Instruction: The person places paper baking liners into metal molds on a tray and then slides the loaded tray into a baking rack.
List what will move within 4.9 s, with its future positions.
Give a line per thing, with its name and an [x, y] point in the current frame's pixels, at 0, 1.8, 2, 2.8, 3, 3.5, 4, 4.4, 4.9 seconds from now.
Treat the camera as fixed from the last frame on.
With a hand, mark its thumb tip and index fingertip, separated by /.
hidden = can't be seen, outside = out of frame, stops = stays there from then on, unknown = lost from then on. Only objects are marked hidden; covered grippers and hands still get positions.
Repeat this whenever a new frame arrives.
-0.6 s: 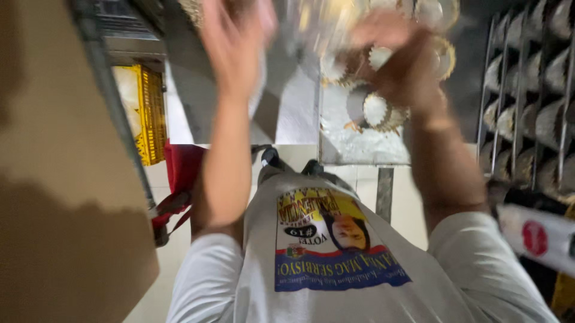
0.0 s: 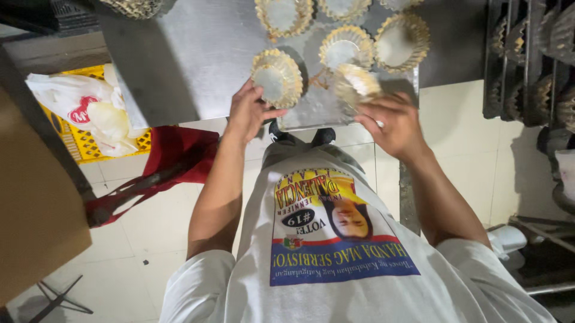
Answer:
fluted mold with paper liner: hidden hidden [254, 4] [286, 114] [292, 108] [295, 103] [297, 113] [201, 166] [275, 128]
fluted mold with paper liner: hidden hidden hidden [345, 105] [350, 103] [350, 104] [350, 137] [275, 145] [341, 124]
fluted mold with paper liner: [358, 88] [402, 94] stops
fluted mold with paper liner: [277, 78] [295, 65] stops

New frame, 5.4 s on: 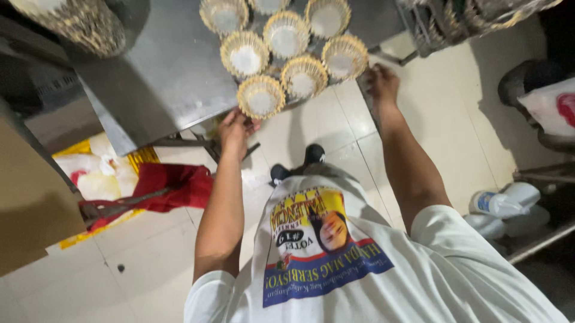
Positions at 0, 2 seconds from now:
metal baking tray: [286, 40] outside
fluted mold with paper liner: [261, 97] outside
fluted mold with paper liner: [304, 77] outside
left hand: [242, 111]/[244, 107] outside

